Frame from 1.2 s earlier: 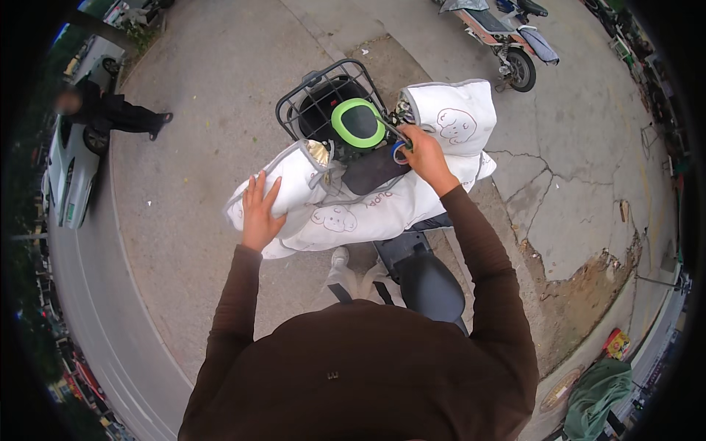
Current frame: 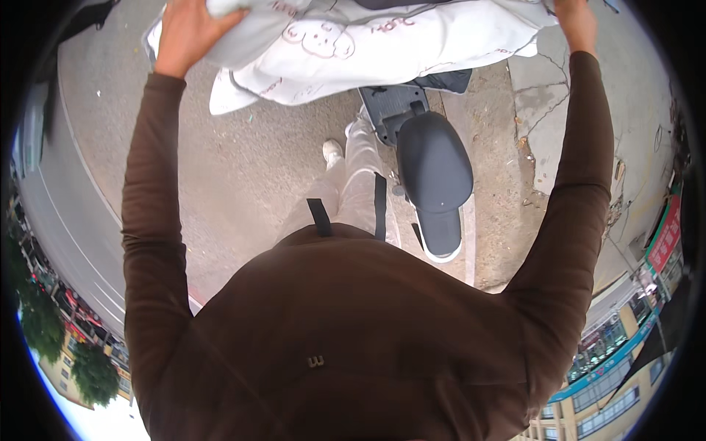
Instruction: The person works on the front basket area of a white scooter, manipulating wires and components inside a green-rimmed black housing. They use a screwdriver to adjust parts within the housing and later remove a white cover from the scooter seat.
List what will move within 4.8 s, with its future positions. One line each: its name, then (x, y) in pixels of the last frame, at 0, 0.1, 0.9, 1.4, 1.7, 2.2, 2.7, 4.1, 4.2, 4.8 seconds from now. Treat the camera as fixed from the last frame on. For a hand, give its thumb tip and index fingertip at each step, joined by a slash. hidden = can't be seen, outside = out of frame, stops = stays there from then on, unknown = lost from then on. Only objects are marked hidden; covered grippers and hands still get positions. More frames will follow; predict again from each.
electric scooter with white quilted cover: (386, 72) (374, 71) (397, 70) (388, 62) (376, 61) (384, 44) stops
green and yellow screwdriver: (554, 9) outside outside (572, 42) (472, 188) (371, 285) (367, 302) (568, 258) (588, 244) (630, 197)
blue tape roll: hidden hidden hidden hidden (466, 175) (373, 276) (364, 297) (581, 230) (587, 211) (653, 144)
right hand: outside outside outside (557, 37)/(567, 26) (472, 168)/(475, 170) (378, 274)/(379, 278) (367, 298)/(368, 301) (577, 249)/(575, 250) (597, 236)/(595, 236) (596, 219)/(591, 221)

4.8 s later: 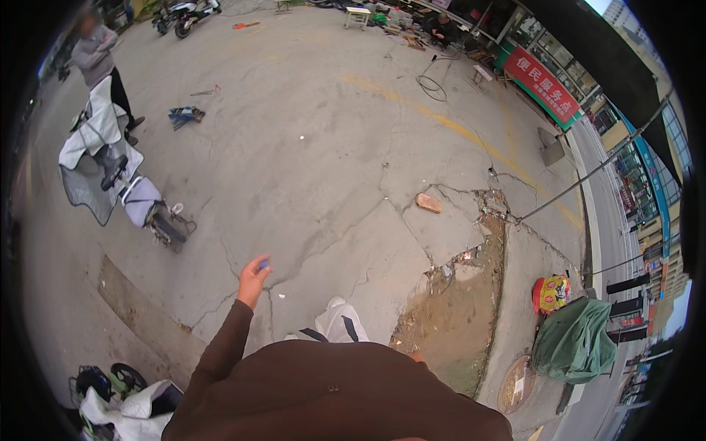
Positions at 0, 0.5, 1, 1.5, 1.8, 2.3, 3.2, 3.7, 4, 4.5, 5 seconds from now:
green and yellow screwdriver: (388, 301) (396, 188) (407, 75) (380, 34) (367, 19) (387, 13) (399, 30) stops
blue tape roll: (263, 265) (340, 134) (377, 70) (372, 38) (369, 26) (397, 24) (400, 37) (401, 41) (402, 45) (403, 47) hidden
left hand: (269, 272)/(269, 257) (337, 118)/(345, 119) (377, 59)/(381, 61) (380, 38)/(377, 42) (367, 22)/(369, 23) (388, 17)/(388, 19) (387, 20)/(387, 22) (388, 26)/(388, 26) (390, 25)/(389, 25) (389, 25)/(388, 26) (387, 29)/(385, 30)
right hand: (403, 356)/(408, 357) (386, 185)/(386, 191) (406, 76)/(402, 82) (380, 31)/(378, 37) (376, 21)/(374, 25) (398, 19)/(398, 21) (404, 31)/(405, 32) (402, 40)/(403, 41) (402, 43)/(401, 44) (401, 47)/(402, 50) (398, 36)/(397, 37)

